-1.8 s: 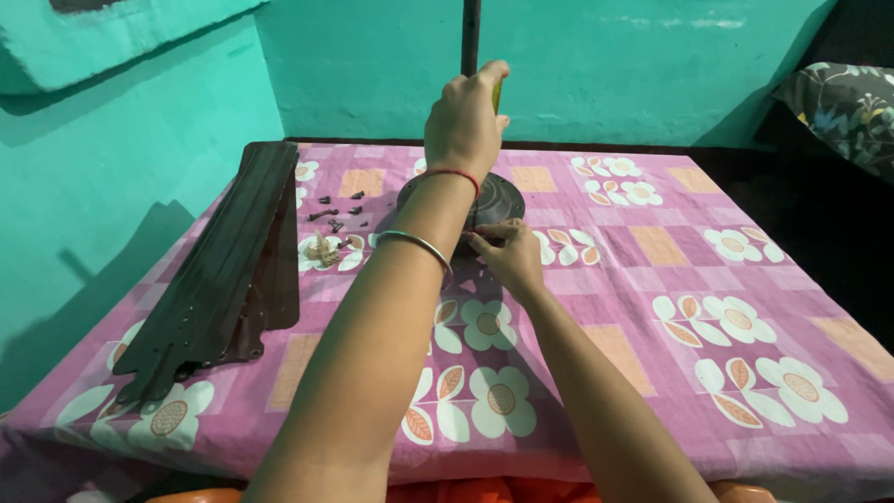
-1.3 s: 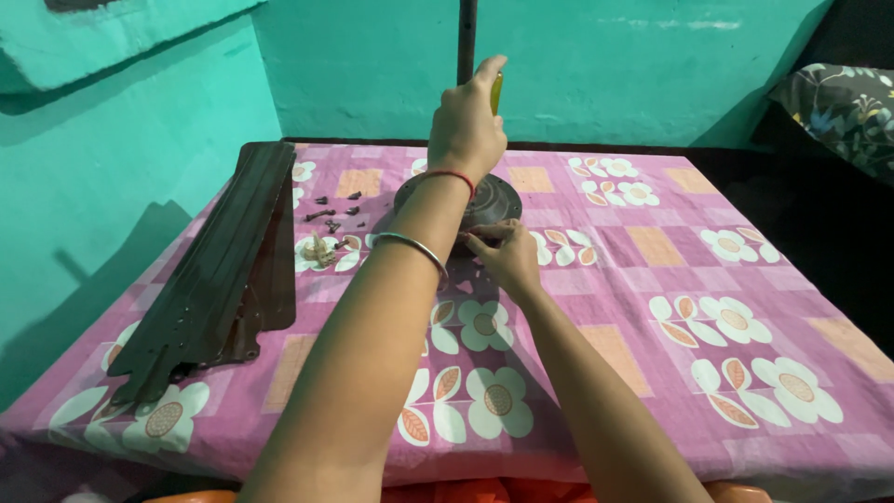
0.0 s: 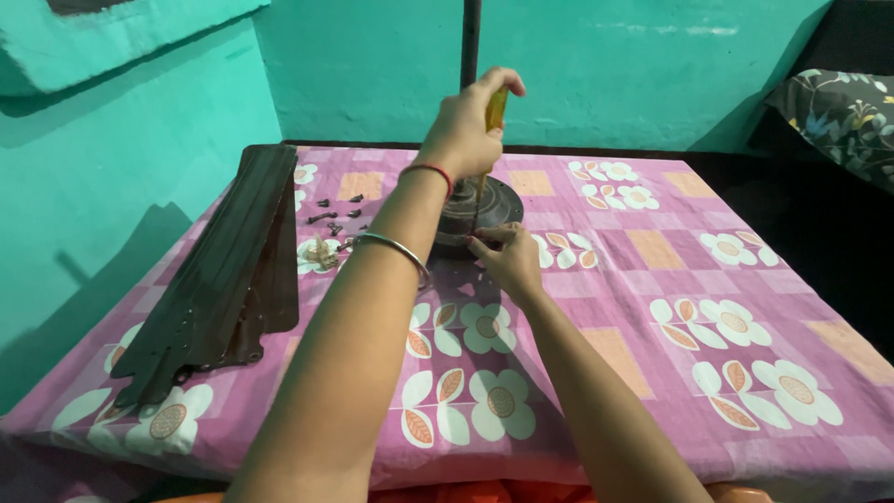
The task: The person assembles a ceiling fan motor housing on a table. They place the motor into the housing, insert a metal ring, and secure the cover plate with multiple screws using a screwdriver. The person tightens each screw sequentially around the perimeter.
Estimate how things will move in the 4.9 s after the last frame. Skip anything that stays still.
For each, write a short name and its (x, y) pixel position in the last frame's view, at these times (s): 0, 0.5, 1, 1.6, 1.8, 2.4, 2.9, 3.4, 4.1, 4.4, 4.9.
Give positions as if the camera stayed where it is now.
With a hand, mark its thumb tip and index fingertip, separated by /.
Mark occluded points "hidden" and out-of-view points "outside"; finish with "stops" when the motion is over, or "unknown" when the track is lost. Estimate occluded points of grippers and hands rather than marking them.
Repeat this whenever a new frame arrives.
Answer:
yellow-handled screwdriver: (490, 137) (489, 137) (500, 118) (481, 134) (484, 125) (479, 137) (484, 120) (479, 140) (395, 171) (367, 268) (363, 271)
left hand: (499, 130)/(516, 88) (513, 121)/(524, 79) (509, 122)/(510, 71) (500, 128)/(498, 86) (492, 130)/(500, 77) (495, 129)/(503, 83) (502, 123)/(503, 72) (497, 136)/(499, 82) (401, 138)/(358, 103) (379, 237)/(362, 209) (441, 230)/(433, 250)
right hand: (471, 242)/(478, 234) (471, 243)/(478, 233) (471, 243)/(475, 234) (471, 242)/(477, 233) (471, 241)/(477, 234) (471, 241)/(478, 233) (471, 241)/(477, 234) (472, 249)/(474, 233) (487, 249)/(482, 231) (531, 227)/(533, 219) (518, 229)/(517, 242)

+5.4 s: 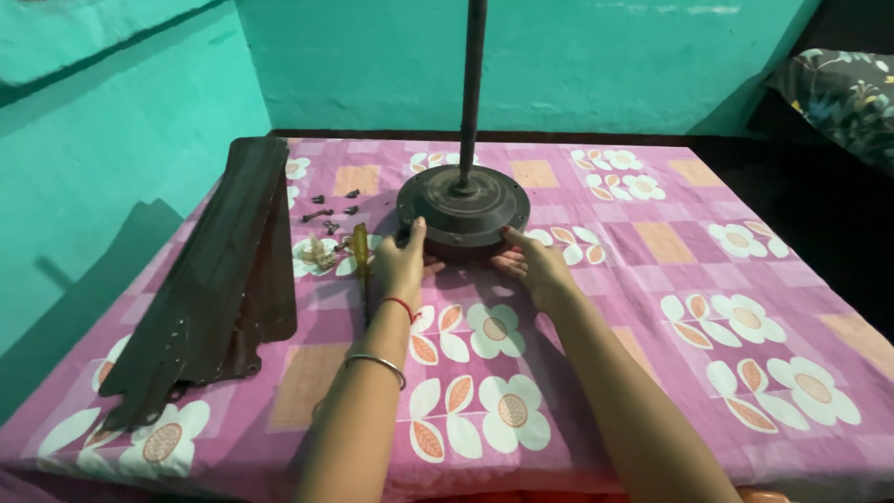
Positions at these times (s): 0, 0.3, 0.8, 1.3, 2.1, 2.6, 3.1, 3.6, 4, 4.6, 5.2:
left hand: (422, 219)/(424, 230) (441, 223)/(425, 232) (419, 224)/(417, 226) (439, 233)/(403, 222) (421, 223)/(416, 228) (422, 221)/(417, 225) (429, 227)/(418, 229) (431, 223)/(431, 232) (436, 229)/(430, 236) (429, 224)/(429, 235) (321, 195)/(330, 193)
right hand: (510, 232)/(505, 245) (511, 230)/(507, 246) (507, 234)/(501, 251) (506, 233)/(503, 252) (506, 229)/(501, 242) (507, 229)/(505, 242) (508, 229)/(505, 241) (506, 228)/(500, 236) (510, 224)/(511, 239) (502, 232)/(502, 249) (460, 225)/(472, 204)

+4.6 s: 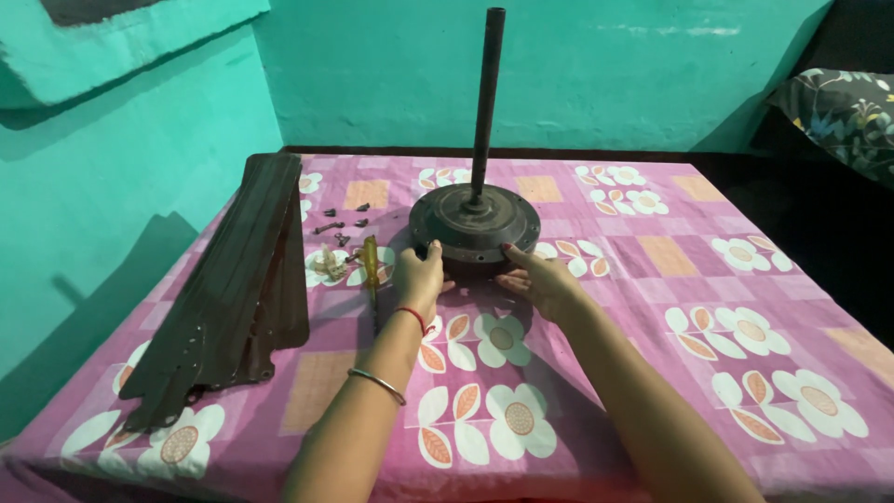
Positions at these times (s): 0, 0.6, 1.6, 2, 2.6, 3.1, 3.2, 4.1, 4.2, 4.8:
left hand: (439, 239)/(440, 249) (336, 211)/(344, 209) (379, 215)/(377, 210) (483, 258)/(473, 251) (482, 279)/(478, 276) (475, 252)/(470, 253) (474, 249)/(470, 250) (442, 267)/(475, 253) (441, 267)/(476, 253) (462, 272)/(467, 264)
right hand: (510, 247)/(510, 264) (470, 240)/(481, 219) (422, 266)/(413, 249) (491, 268)/(487, 253) (502, 311)/(497, 288) (509, 274)/(495, 244) (509, 279)/(494, 244) (516, 283)/(497, 240) stops

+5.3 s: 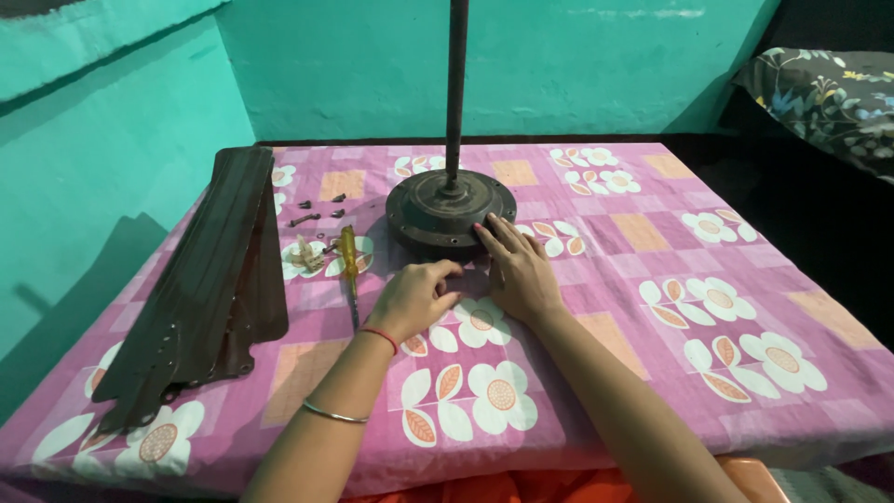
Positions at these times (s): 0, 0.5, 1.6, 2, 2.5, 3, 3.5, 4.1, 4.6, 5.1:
left hand: (456, 297)/(459, 271) (452, 287)/(450, 278) (428, 254)/(430, 247) (429, 255)/(432, 248) (430, 255)/(432, 250) (428, 255)/(431, 249) (431, 259)/(443, 241) (431, 261)/(456, 237) stops
right hand: (498, 266)/(478, 224) (500, 267)/(478, 224) (490, 291)/(465, 234) (491, 289)/(458, 237) (491, 287)/(458, 232) (491, 283)/(458, 238) (491, 282)/(457, 233) (495, 277)/(477, 224) (500, 281)/(478, 226) (503, 275)/(478, 226)

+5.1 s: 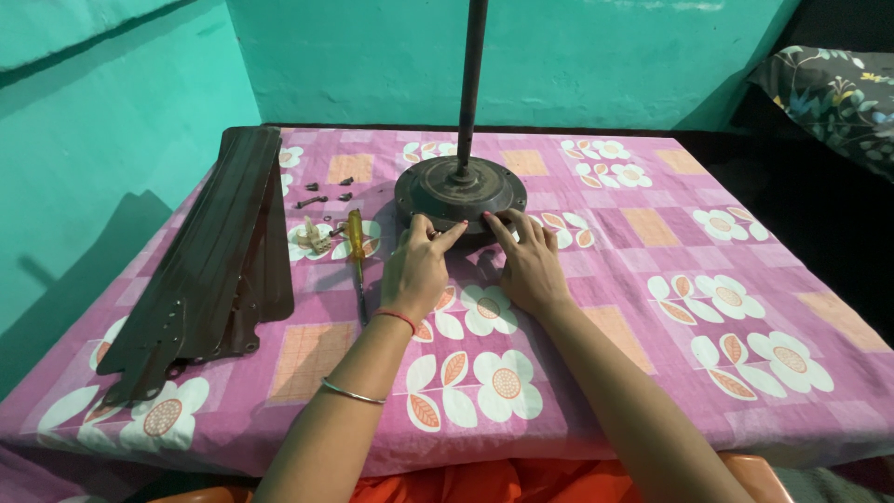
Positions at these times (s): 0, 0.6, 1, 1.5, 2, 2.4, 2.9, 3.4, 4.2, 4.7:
left hand: (437, 247)/(467, 226) (432, 250)/(469, 225) (435, 249)/(469, 223) (435, 248)/(467, 226) (437, 245)/(469, 226) (438, 245)/(466, 217) (457, 208)/(454, 202) (465, 215)/(465, 206) (397, 217)/(393, 213) (373, 245)/(353, 233)

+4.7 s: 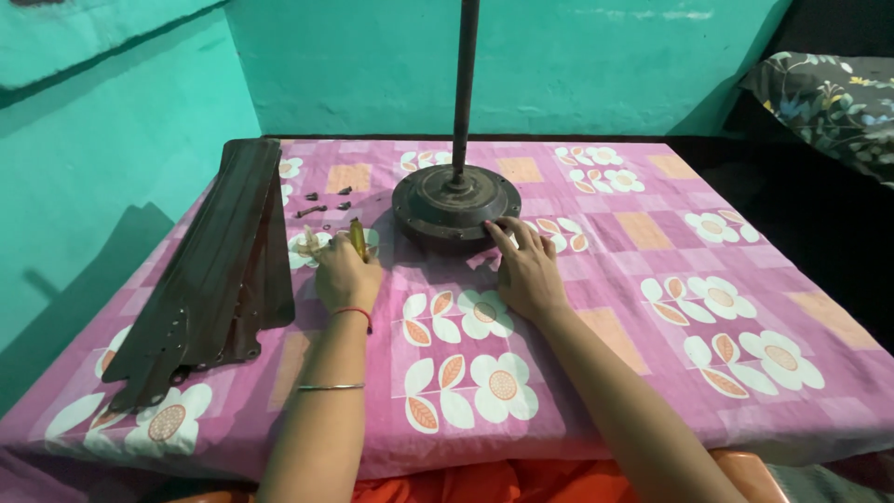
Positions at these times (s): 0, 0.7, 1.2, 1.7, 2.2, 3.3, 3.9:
yellow-handled screwdriver: (359, 247) (339, 202) (360, 209) (434, 117) (499, 103) (519, 106) (496, 95)
left hand: (372, 253)/(352, 242) (345, 213)/(308, 184) (354, 208)/(314, 147) (433, 145)/(404, 78) (464, 154)/(434, 86) (475, 150)/(464, 78) (475, 125)/(459, 61)
right hand: (505, 263)/(489, 223) (507, 265)/(487, 223) (507, 267)/(489, 223) (471, 246)/(478, 218) (464, 241)/(468, 227) stops

